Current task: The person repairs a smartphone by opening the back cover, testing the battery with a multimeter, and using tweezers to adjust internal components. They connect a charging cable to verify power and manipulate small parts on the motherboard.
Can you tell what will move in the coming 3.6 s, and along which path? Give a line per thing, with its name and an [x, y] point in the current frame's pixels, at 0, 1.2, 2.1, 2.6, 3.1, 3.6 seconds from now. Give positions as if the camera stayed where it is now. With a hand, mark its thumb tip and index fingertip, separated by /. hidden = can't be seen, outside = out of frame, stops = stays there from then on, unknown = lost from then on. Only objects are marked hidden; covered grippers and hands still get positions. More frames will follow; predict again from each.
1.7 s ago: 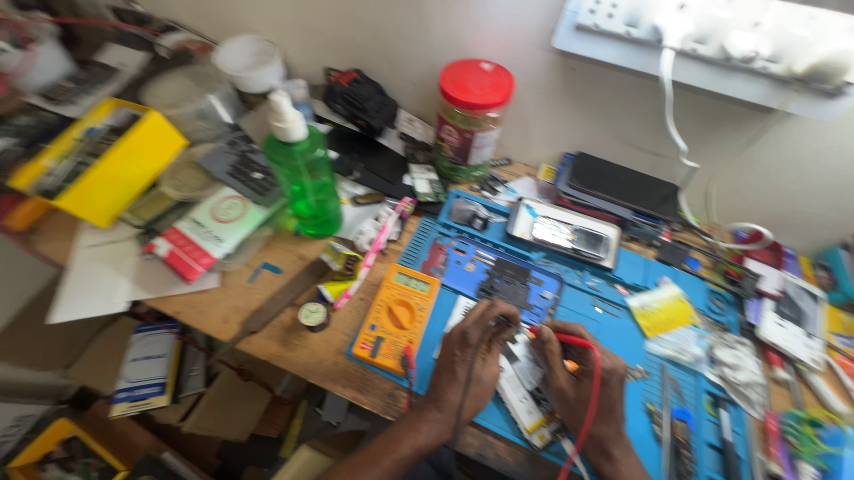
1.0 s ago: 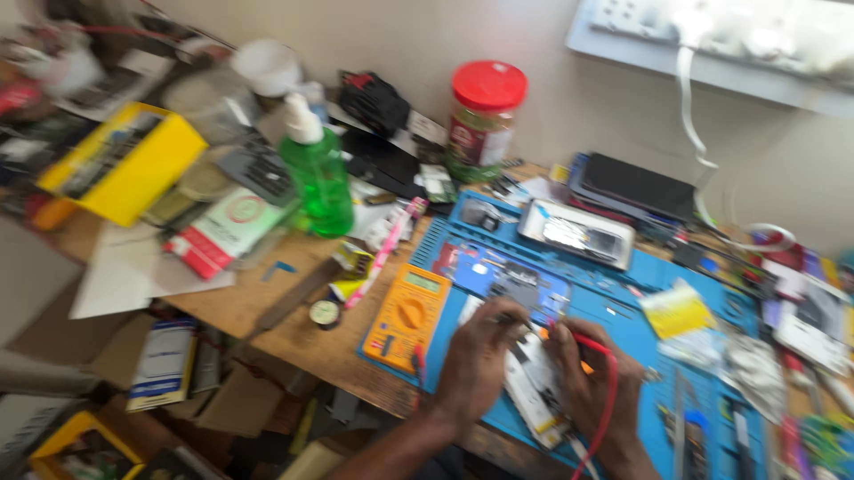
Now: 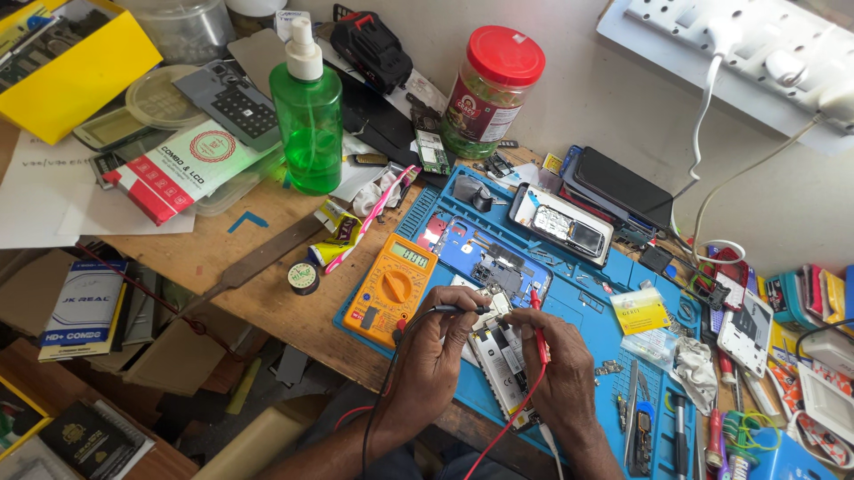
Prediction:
red multimeter probe: [540, 336] [572, 359] hidden hidden hidden hidden
left hand: [473, 315]/[474, 311] [467, 315]/[469, 312] [206, 375]/[223, 344] [507, 448]/[538, 393] [515, 443]/[541, 387] [513, 424]/[540, 364]
right hand: [522, 328]/[515, 315] [531, 388]/[553, 361] outside/[375, 470] [571, 461]/[584, 439] [541, 449]/[560, 410] [517, 447]/[573, 399]

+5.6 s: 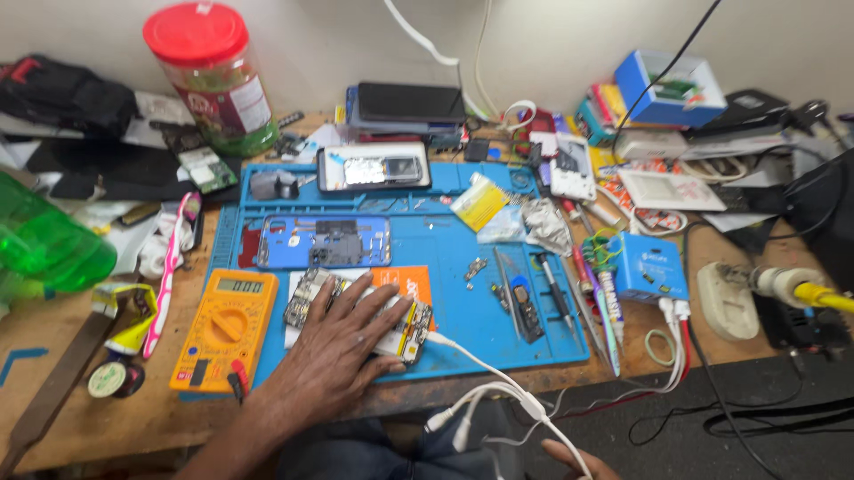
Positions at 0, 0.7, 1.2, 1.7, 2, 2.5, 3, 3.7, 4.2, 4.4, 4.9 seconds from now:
opened smartphone with black screen: [360, 316] [337, 301] [329, 290] [343, 292] [353, 294] [372, 297] [371, 302] [368, 304] [365, 305] [366, 304] [350, 301]
white multi-head charging cable: [524, 399] [536, 327] stops
left hand: [399, 362]/[402, 296] [392, 347]/[410, 299] [375, 344]/[392, 310] [470, 311]/[489, 271] [505, 325]/[523, 271] [403, 360]/[376, 286] [389, 372]/[348, 293] [372, 370]/[323, 298] [361, 371]/[320, 300] [358, 369]/[318, 301] [351, 367]/[309, 305]
right hand: [557, 445]/[542, 426] [570, 367]/[592, 332] [652, 385]/[675, 357] [671, 344]/[677, 332] [643, 323]/[653, 309] [463, 340]/[471, 296] [408, 345]/[421, 288] [396, 352]/[407, 284] [383, 363]/[393, 293] [374, 353]/[380, 293] [353, 324]/[329, 292]

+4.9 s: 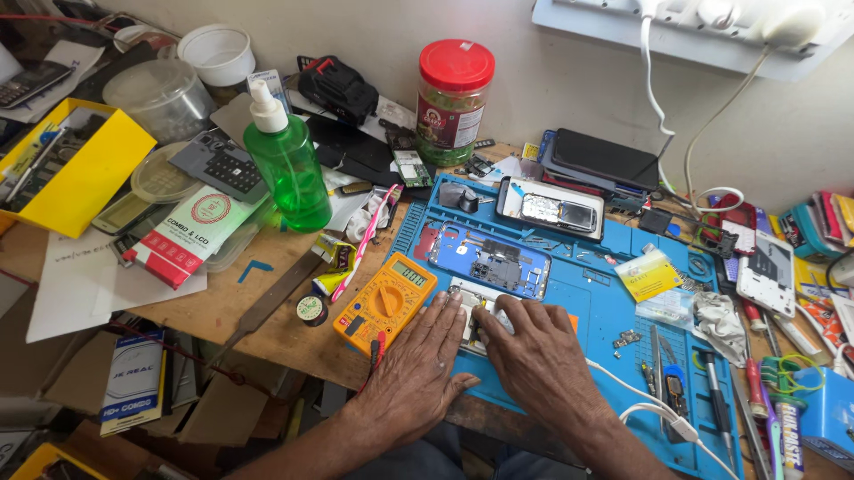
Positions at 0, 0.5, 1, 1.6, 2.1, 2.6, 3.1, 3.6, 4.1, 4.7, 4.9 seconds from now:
opened smartphone with black screen: [483, 324] [486, 321] [474, 336] [468, 318] [467, 301] [545, 310] [576, 354] [588, 391] [583, 402] [597, 443] [612, 440]
white multi-head charging cable: [678, 424] [678, 424] [678, 424] [678, 424] [678, 424] [678, 424] hidden hidden hidden hidden outside
left hand: [476, 382]/[458, 313] [476, 388]/[458, 311] [465, 356]/[465, 300] [435, 310]/[440, 289] [424, 303]/[436, 278] [496, 306]/[518, 251] [548, 340]/[564, 301] [575, 343]/[587, 326] [579, 358]/[591, 353] [608, 407]/[623, 399] [635, 402]/[647, 397]
right hand: [490, 345]/[479, 308] [476, 365]/[473, 319] [471, 385]/[475, 337] [498, 382]/[513, 336] [523, 358]/[533, 346] [610, 405]/[614, 371] [592, 445]/[597, 412] [586, 459]/[581, 418] [580, 468]/[572, 425] outside/[574, 456] outside/[584, 453]

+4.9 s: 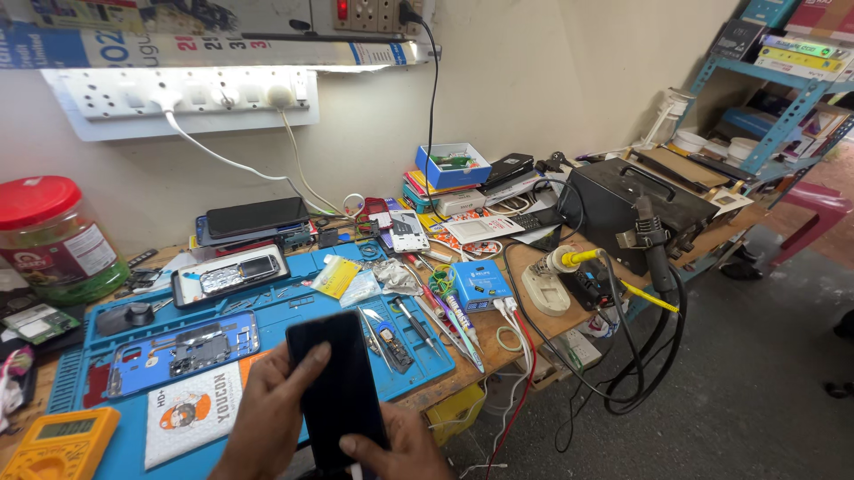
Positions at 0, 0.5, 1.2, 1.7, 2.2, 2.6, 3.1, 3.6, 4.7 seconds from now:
opened smartphone with black screen: [338, 391] [349, 322] [347, 327] [347, 326] [344, 326] [351, 332] [283, 322] [280, 333] [246, 342]
white multi-head charging cable: [356, 472] [362, 429] [355, 420] [355, 420] [357, 423] [358, 425] [360, 427] [338, 415] [302, 398]
left hand: [325, 352]/[339, 343] [340, 281]/[353, 277] [335, 284]/[350, 283] [342, 288]/[353, 294] [337, 290]/[350, 295] [344, 341]/[349, 325] [293, 353]/[295, 337] [313, 360]/[301, 340] [255, 356]/[254, 347]
right hand: [348, 441]/[339, 418] [350, 373]/[345, 359] [350, 370]/[343, 351] [352, 365]/[343, 351] [350, 368]/[340, 355] [357, 367]/[348, 350] [358, 376]/[357, 379] [333, 398]/[336, 410] [302, 385]/[300, 377]

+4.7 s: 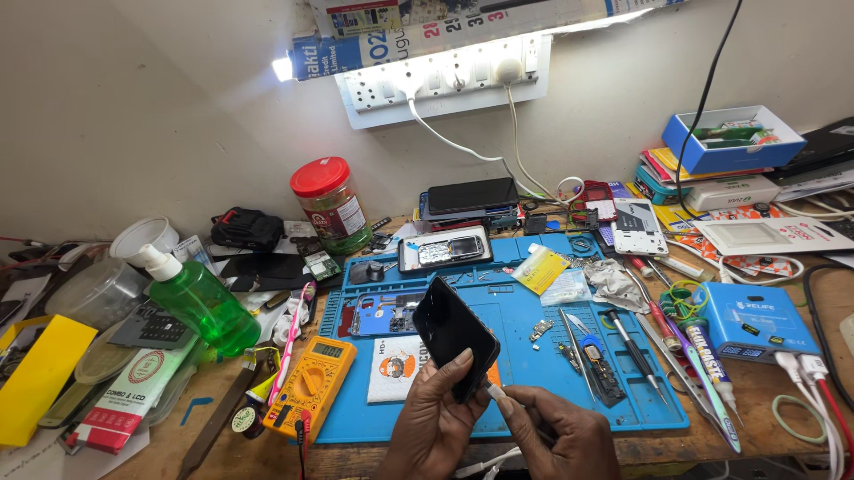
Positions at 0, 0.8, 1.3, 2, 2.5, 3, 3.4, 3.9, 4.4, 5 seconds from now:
opened smartphone with black screen: [456, 337] [453, 331] [475, 341] [521, 344] [511, 353] stops
white multi-head charging cable: [498, 396] [507, 403] [522, 451] [530, 436] hidden hidden hidden hidden hidden hidden
left hand: [463, 356]/[463, 343] [485, 367]/[460, 339] [499, 394]/[490, 347] [514, 403]/[503, 361] [508, 411]/[502, 373] [521, 413]/[522, 371] [526, 409]/[523, 368] [526, 412]/[522, 369] stops
right hand: [503, 399]/[502, 387] [511, 405]/[514, 400] [532, 416]/[530, 396] [555, 407]/[555, 387] [541, 415]/[543, 386] stops

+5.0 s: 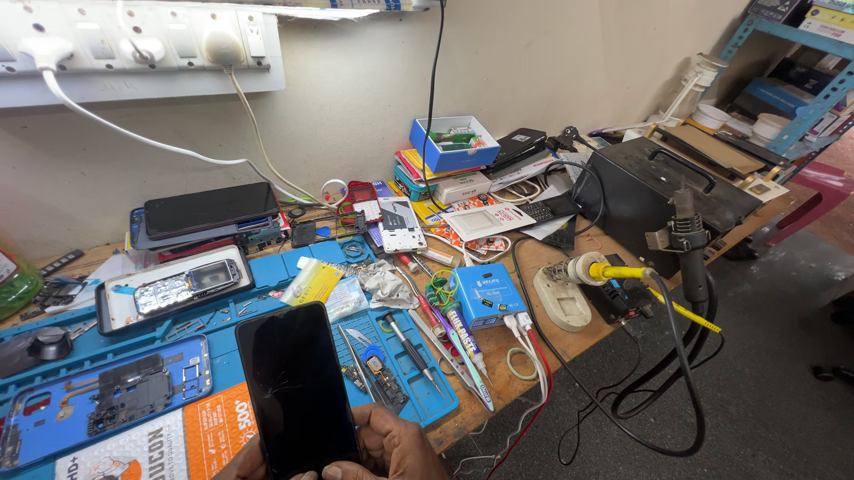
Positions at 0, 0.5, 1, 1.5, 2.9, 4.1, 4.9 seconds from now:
opened smartphone with black screen: [298, 393] [298, 393] [297, 394] [299, 393] [299, 393] [322, 396] [222, 247]
left hand: [314, 457]/[303, 405] [312, 460]/[301, 407] [311, 461]/[299, 407] [313, 460]/[304, 409] [318, 458]/[311, 409] outside/[318, 422] [233, 294]/[238, 283]
right hand: [332, 462]/[335, 421] [331, 460]/[334, 421] [332, 460]/[334, 423] [334, 461]/[334, 422] [333, 461]/[335, 423] [357, 463]/[357, 417] [252, 298]/[250, 279]

